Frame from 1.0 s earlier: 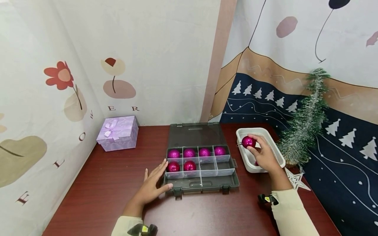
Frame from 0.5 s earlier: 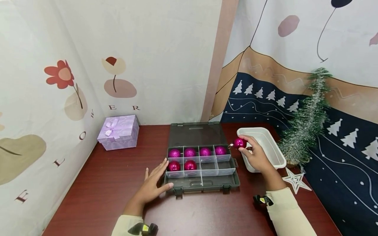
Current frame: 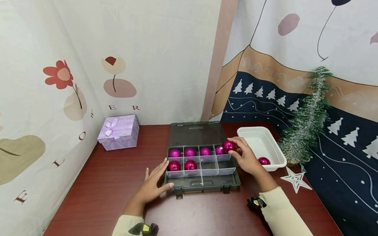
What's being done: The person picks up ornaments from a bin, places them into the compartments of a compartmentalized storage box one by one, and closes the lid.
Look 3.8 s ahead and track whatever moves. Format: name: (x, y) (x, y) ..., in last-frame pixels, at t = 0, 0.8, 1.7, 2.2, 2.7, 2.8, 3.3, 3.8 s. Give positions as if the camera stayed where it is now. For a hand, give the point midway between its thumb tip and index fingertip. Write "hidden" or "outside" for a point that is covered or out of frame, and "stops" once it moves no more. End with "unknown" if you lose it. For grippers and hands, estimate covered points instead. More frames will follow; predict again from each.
shiny magenta ball ornament: (229, 146) (218, 153) (211, 159) (210, 161) (209, 162) (209, 162) (207, 165) (207, 165)
right hand: (223, 146) (212, 153) (206, 159) (205, 162) (204, 163) (204, 163) (207, 161) (217, 156)

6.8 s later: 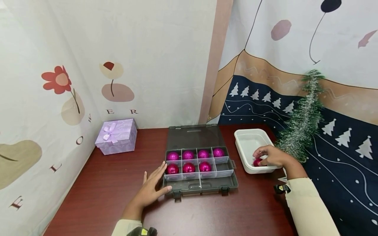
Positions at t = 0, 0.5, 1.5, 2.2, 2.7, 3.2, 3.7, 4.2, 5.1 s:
shiny magenta ball ornament: (258, 163) (255, 158) (255, 146) (250, 146) (241, 148) (233, 152) (229, 154) (225, 159) (223, 163)
right hand: (252, 161) (250, 157) (252, 146) (244, 146) (236, 149) (229, 152) (225, 155) (222, 160) (219, 163)

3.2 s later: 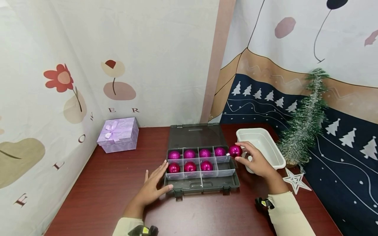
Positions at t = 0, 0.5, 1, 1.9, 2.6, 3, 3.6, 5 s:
shiny magenta ball ornament: (235, 151) (230, 153) (226, 158) (224, 162) (224, 165) stops
right hand: (231, 151) (226, 154) (223, 159) (221, 163) (220, 163) (221, 160) (218, 155) (221, 147)

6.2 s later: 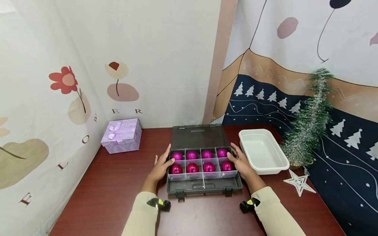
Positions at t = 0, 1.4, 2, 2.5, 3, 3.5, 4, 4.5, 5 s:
translucent gray storage box lid: (200, 137) (199, 137) (197, 130) (198, 128) (199, 129) (199, 132) (201, 141) (201, 151) (202, 159)
left hand: (167, 152) (165, 152) (164, 152) (165, 149) (165, 147) (164, 142) (162, 148) (162, 158) (163, 168)
right hand: (225, 148) (221, 149) (222, 149) (221, 145) (220, 143) (224, 135) (230, 141) (232, 154) (231, 168)

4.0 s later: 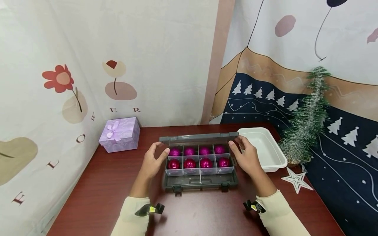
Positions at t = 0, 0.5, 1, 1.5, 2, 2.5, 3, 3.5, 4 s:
translucent gray storage box lid: (199, 140) (200, 150) (200, 158) (200, 163) stops
left hand: (161, 147) (160, 157) (161, 167) (164, 174) (166, 177) (165, 178) (167, 183) (170, 188) (169, 188)
right hand: (228, 140) (230, 153) (230, 166) (228, 173) (227, 177) (227, 178) (225, 181) (223, 184) (222, 183)

